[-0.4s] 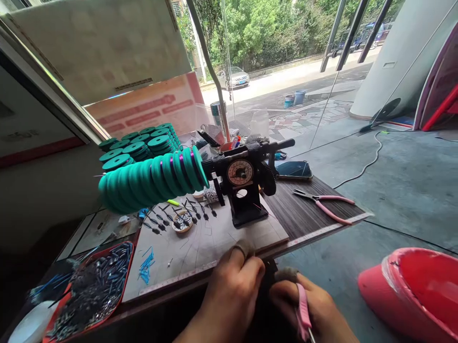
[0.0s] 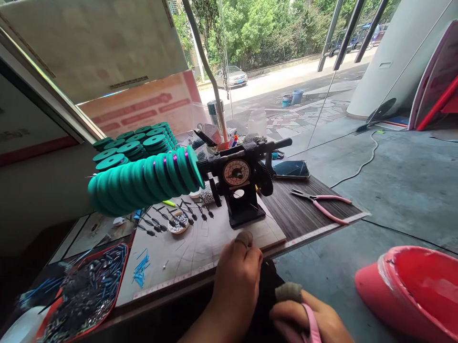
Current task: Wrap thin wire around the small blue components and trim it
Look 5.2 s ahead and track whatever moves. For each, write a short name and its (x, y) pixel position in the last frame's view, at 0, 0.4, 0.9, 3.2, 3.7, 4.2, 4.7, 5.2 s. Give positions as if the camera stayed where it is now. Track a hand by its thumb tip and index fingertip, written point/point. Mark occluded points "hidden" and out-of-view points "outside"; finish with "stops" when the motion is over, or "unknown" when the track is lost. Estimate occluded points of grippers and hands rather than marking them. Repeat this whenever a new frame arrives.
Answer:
pink-handled scissors: (313, 329) (291, 324) (268, 317) hidden hidden (321, 341) (295, 300) (298, 319)
left hand: (253, 255)/(262, 259) (248, 259)/(257, 263) (251, 255)/(257, 263) (203, 322)/(211, 303) (164, 331)/outside (247, 316)/(255, 317) (260, 273)/(266, 283) (252, 256)/(259, 264)
right hand: (277, 310)/(272, 320) (275, 301)/(258, 295) (273, 301)/(255, 279) unknown

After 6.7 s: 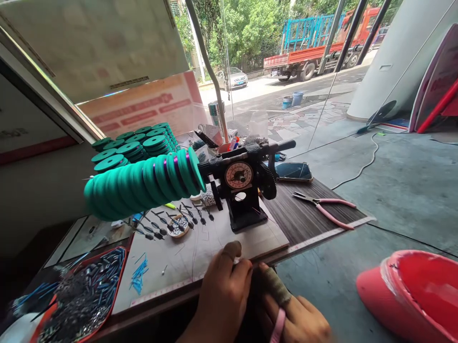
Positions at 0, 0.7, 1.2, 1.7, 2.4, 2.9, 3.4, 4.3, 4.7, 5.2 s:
pink-handled scissors: (278, 328) (278, 327) (277, 333) (275, 337) outside (297, 335) (332, 339) (308, 337) (287, 323) (283, 320)
left hand: (244, 266)/(250, 268) (242, 267)/(250, 270) outside outside outside/(275, 340) (271, 324)/(271, 339) (253, 266)/(262, 272) (251, 262)/(262, 266) stops

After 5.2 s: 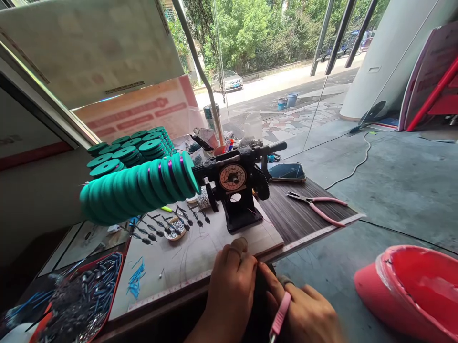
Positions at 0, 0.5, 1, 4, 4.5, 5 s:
pink-handled scissors: (279, 318) (279, 315) (277, 316) hidden (287, 235) (274, 239)
left hand: (245, 262)/(255, 265) (248, 262)/(255, 265) (240, 265)/(246, 266) outside/(245, 315) outside outside

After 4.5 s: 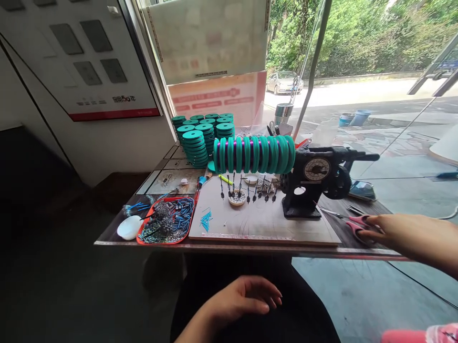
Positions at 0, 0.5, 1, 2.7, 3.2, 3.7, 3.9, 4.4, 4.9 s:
pink-handled scissors: (353, 224) (340, 224) stops
small blue tube: hidden hidden hidden hidden (207, 221) (230, 277) (239, 284) (243, 291) (242, 289)
left hand: (271, 315)/(281, 298) (226, 299)/(228, 303) (272, 235)/(268, 217) (200, 287)/(203, 297) (205, 234)/(206, 236) (233, 274)/(229, 268) (241, 283)/(236, 269) (246, 290)/(238, 273) (239, 305)/(241, 272)

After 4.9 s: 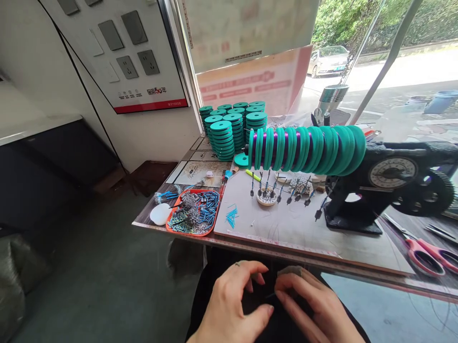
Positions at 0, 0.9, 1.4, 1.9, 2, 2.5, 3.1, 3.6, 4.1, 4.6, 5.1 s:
small blue tube: (270, 295) (272, 299) (272, 293) (272, 301) (273, 304) (273, 310) stops
left hand: (267, 311)/(270, 277) (274, 308)/(274, 279) (275, 297)/(275, 298) (271, 303)/(268, 299) (272, 306)/(269, 303) (271, 313)/(274, 315) (271, 311)/(273, 315) (269, 308)/(272, 315) (270, 311)/(274, 317) (275, 311)/(274, 316) (276, 313)/(274, 319)
right hand: (280, 292)/(278, 300) (278, 293)/(272, 300) (279, 292)/(275, 298) (290, 304)/(281, 305) (292, 309)/(283, 309) (294, 310)/(282, 316) (290, 307)/(282, 316) (288, 301)/(284, 316) (290, 302)/(284, 317) (287, 307)/(280, 316) (286, 305)/(281, 318)

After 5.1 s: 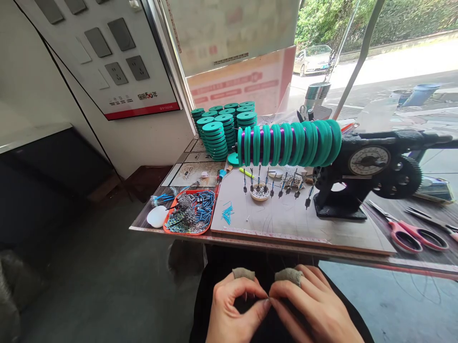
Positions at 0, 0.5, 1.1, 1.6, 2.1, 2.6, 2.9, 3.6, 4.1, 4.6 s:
small blue tube: (269, 298) (269, 298) (269, 297) (269, 297) (268, 297) (268, 296) (268, 297) (267, 296) (268, 294) (270, 289)
left hand: (272, 301)/(270, 307) (272, 302)/(270, 305) (272, 301)/(270, 306) (272, 299)/(269, 306) (266, 297)/(268, 306) (266, 296)/(267, 306) (267, 298)/(269, 307) (266, 297)/(270, 306) (264, 292)/(265, 302) (262, 287)/(267, 286)
right hand: (280, 291)/(276, 304) (281, 290)/(276, 303) (282, 288)/(277, 302) (282, 289)/(277, 302) (279, 289)/(275, 301) (277, 288)/(275, 302) (280, 290)/(275, 302) (278, 288)/(273, 301) (280, 288)/(268, 280) (283, 285)/(275, 296)

